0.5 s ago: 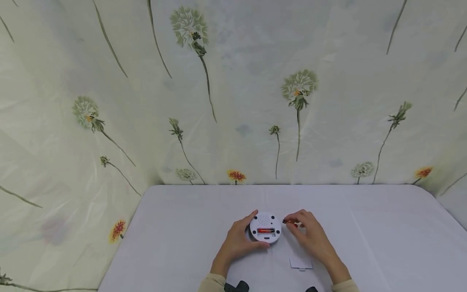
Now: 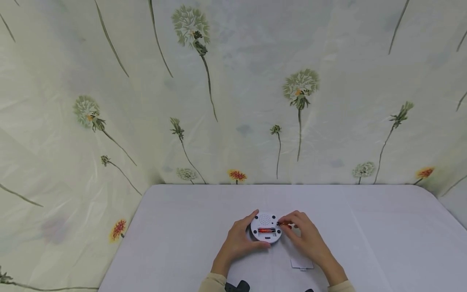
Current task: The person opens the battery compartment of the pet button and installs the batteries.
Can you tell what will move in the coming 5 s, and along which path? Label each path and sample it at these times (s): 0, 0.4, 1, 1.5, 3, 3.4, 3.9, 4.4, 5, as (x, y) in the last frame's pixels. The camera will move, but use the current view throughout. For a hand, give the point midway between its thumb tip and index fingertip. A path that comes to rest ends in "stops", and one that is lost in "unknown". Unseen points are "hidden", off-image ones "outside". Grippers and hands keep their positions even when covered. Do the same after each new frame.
red and black battery: (285, 223) (280, 226) (276, 227) (270, 229) (267, 231) stops
right hand: (287, 222) (283, 225) (280, 225) (275, 227) (271, 230) (271, 229) (272, 215) stops

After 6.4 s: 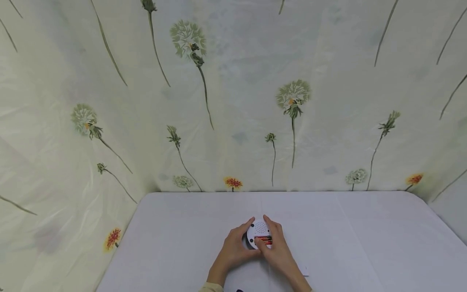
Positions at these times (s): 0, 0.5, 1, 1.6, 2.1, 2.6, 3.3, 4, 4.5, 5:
white battery cover: (306, 273) (306, 273) (306, 273) (306, 273) (306, 273) (306, 273) (297, 269) (294, 258) (290, 246) (279, 240)
right hand: (268, 223) (268, 224) (269, 223) (286, 231) (293, 254) (300, 260) (301, 266) (298, 256) (295, 245) (286, 241)

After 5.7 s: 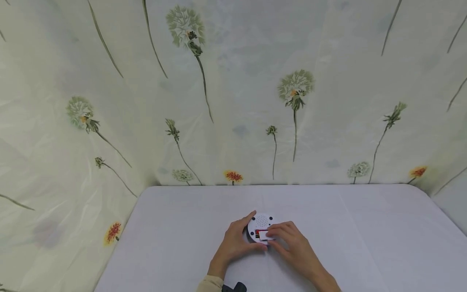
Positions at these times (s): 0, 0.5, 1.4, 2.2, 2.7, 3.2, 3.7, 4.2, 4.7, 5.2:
right hand: (275, 235) (272, 236) (270, 235) (273, 223) (274, 221) unknown

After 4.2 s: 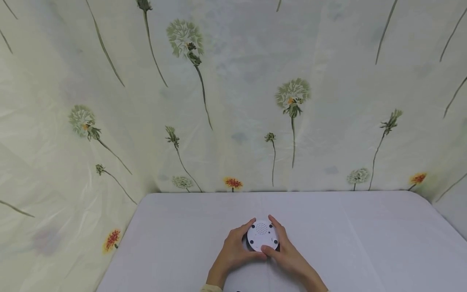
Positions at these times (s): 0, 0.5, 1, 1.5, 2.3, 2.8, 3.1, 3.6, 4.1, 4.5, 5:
right hand: (273, 227) (279, 230) (280, 236) (285, 228) stops

